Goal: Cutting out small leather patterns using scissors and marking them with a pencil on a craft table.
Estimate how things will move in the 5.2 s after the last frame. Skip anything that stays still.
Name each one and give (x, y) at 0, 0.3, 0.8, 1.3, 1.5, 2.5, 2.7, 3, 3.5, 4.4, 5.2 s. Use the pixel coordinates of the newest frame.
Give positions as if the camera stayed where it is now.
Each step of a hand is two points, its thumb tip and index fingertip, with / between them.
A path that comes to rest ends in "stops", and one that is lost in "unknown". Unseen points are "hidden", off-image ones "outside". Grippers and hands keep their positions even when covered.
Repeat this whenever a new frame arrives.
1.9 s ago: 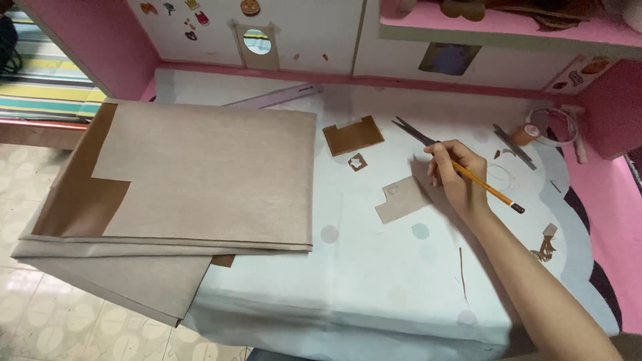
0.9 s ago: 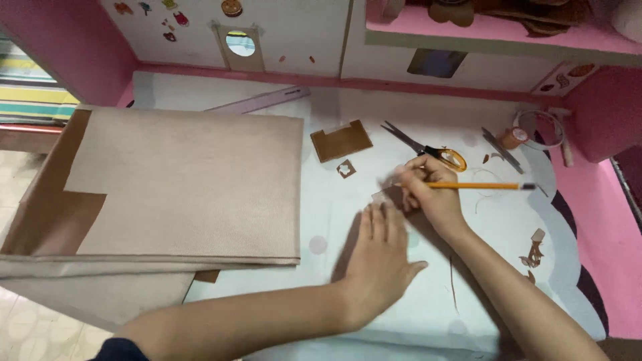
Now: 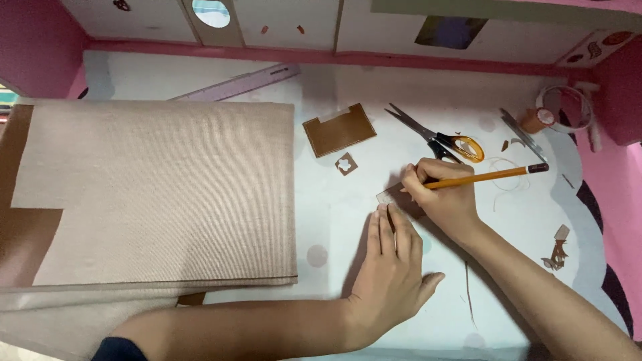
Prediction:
orange pencil with black end: (473, 178) (468, 180) (472, 184) (473, 180) (474, 180) (465, 189) (465, 186) (466, 184) (469, 174) (469, 176) (474, 179)
right hand: (407, 167)/(429, 196) (403, 167)/(425, 197) (414, 178)/(435, 196) (416, 172)/(432, 195) (418, 175)/(433, 196) (401, 173)/(422, 199) (408, 179)/(430, 200) (410, 181)/(431, 201) (419, 176)/(437, 195) (407, 166)/(422, 193) (420, 173)/(437, 192)

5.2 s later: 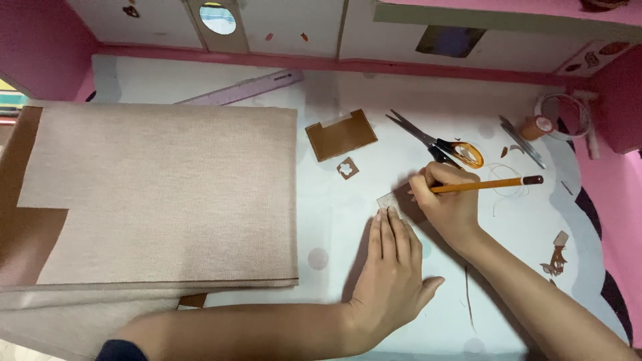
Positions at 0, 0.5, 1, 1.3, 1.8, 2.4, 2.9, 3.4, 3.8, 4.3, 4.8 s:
orange pencil with black end: (475, 186) (474, 184) (496, 115) (545, 115) (480, 191) (470, 187) (472, 191) (475, 194) (471, 198) (474, 191) (468, 202)
left hand: (444, 276)/(405, 222) (444, 277)/(404, 222) (430, 265)/(402, 221) (412, 220)/(388, 200) (435, 263)/(403, 218) stops
right hand: (421, 179)/(438, 198) (425, 182)/(442, 200) (482, 132)/(493, 157) (529, 117)/(502, 154) (402, 180)/(423, 191) (407, 173)/(424, 203) (413, 178)/(426, 203) (416, 181)/(427, 207) (415, 183)/(432, 203) (415, 175)/(427, 207) (408, 178)/(419, 210)

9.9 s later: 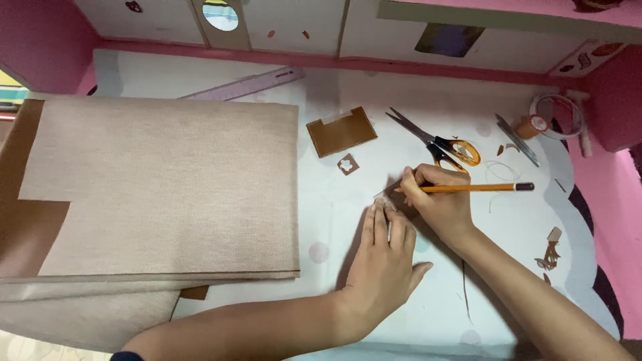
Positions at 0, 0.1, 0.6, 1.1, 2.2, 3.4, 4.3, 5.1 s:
right hand: (405, 168)/(416, 201) (408, 166)/(418, 201) (406, 169)/(416, 202) (415, 176)/(431, 202) (415, 174)/(435, 200) (419, 180)/(437, 203) (418, 182)/(437, 202) (396, 180)/(416, 186)

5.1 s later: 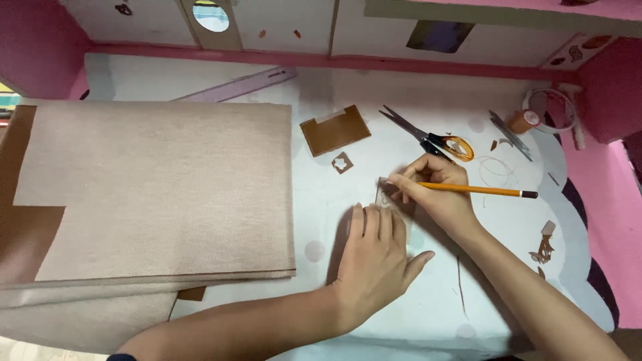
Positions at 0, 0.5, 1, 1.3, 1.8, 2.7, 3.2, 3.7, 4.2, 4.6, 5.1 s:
orange pencil with black end: (462, 189) (463, 199) (461, 195) (462, 198) (464, 205) (466, 197) (469, 192) (466, 188) (465, 184) (462, 188) (465, 190)
left hand: (432, 254)/(391, 212) (428, 258)/(392, 209) (428, 259)/(391, 210) (430, 260)/(391, 211) (430, 260)/(390, 213) (429, 259)/(391, 213) (423, 254)/(396, 216) (409, 254)/(393, 212) (419, 258)/(398, 211) (422, 264)/(397, 217) (425, 267)/(398, 220)
right hand: (390, 177)/(410, 182) (404, 175)/(418, 207) (405, 173)/(418, 205) (405, 172)/(416, 206) (412, 181)/(423, 204) (410, 176)/(425, 206) (411, 170)/(421, 200) (408, 171)/(425, 204) (406, 169)/(424, 202) (405, 175)/(421, 206) (409, 176)/(427, 206)

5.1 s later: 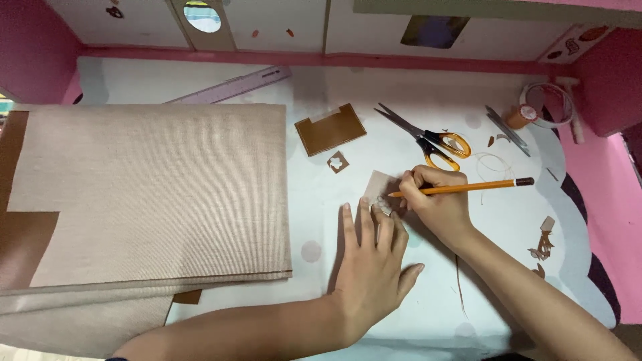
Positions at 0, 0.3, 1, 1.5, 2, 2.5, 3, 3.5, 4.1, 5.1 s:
orange pencil with black end: (460, 188) (461, 190) (457, 190) (457, 188) (460, 191) (458, 195) (460, 199) (460, 199) (463, 171) (460, 188)
left hand: (422, 266)/(394, 219) (423, 265)/(393, 219) (425, 266)/(393, 222) (425, 266)/(393, 219) (425, 265)/(392, 221) (425, 265)/(391, 222) (425, 266)/(391, 224) (426, 266)/(392, 222) (428, 271)/(407, 225) (426, 263)/(399, 240)
right hand: (405, 175)/(423, 205) (407, 178)/(420, 206) (399, 175)/(415, 208) (400, 173)/(414, 204) (405, 176)/(417, 207) (405, 173)/(417, 207) (410, 185)/(427, 205) (409, 182)/(426, 205) (404, 155)/(418, 183) (407, 181)/(428, 201)

